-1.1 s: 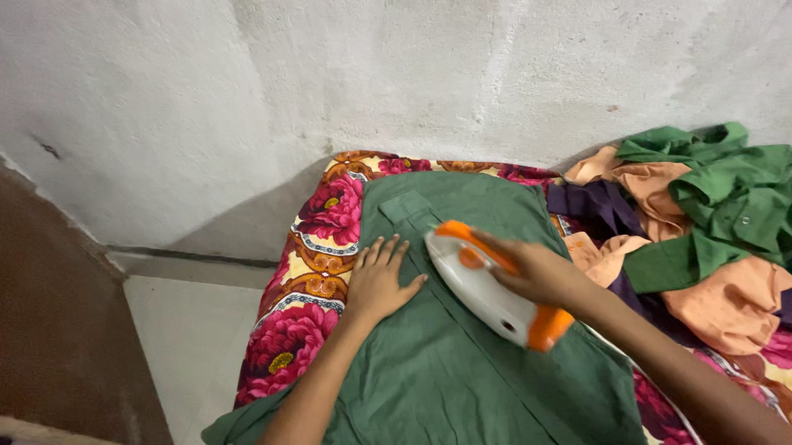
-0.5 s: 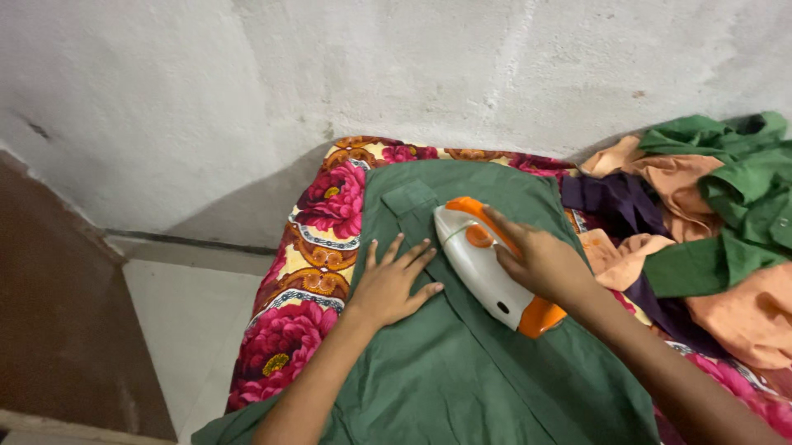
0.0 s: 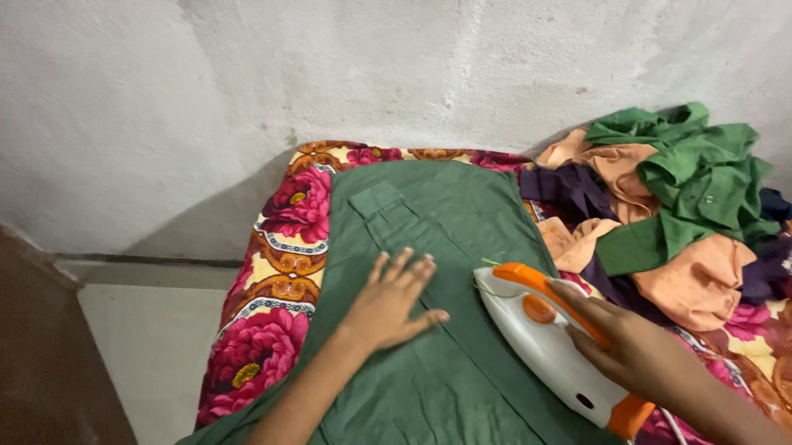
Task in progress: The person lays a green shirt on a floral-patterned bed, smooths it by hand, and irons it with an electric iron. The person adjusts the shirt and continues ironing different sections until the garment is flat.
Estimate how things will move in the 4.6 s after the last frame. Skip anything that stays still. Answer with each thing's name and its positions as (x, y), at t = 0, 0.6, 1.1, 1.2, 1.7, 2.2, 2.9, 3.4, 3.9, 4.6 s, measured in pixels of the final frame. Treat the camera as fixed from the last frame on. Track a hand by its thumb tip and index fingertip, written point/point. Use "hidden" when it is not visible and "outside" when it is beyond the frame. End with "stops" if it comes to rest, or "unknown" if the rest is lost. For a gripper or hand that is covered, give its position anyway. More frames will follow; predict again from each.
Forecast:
white and orange electric iron: (559, 346) (577, 347) (567, 316) (565, 320) (631, 407) outside (533, 351) (510, 312) (452, 243) (425, 221)
left hand: (443, 317)/(428, 262) (463, 347)/(455, 286) (461, 342)/(455, 284) (461, 342)/(456, 285) outside/(557, 434) outside/(558, 439) outside (450, 326)/(435, 291) (437, 324)/(419, 287) (389, 253)/(378, 218)
right hand: (567, 336)/(545, 272) (589, 345)/(563, 281) (574, 309)/(554, 254) (575, 313)/(557, 258) (644, 403)/(624, 329) outside/(682, 392) (541, 345)/(520, 282) (513, 297)/(493, 246) (456, 232)/(441, 189) (426, 210)/(413, 168)

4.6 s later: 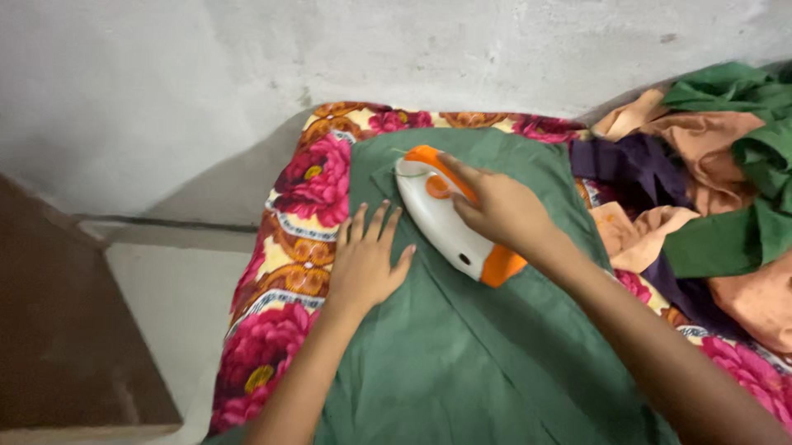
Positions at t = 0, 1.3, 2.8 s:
white and orange electric iron: (455, 215) (445, 194) (434, 215)
left hand: (412, 249)/(399, 207) (413, 249)/(401, 212) (348, 200)/(343, 191)
right hand: (457, 203)/(443, 151) (439, 172)/(437, 128) (453, 214)/(431, 171)

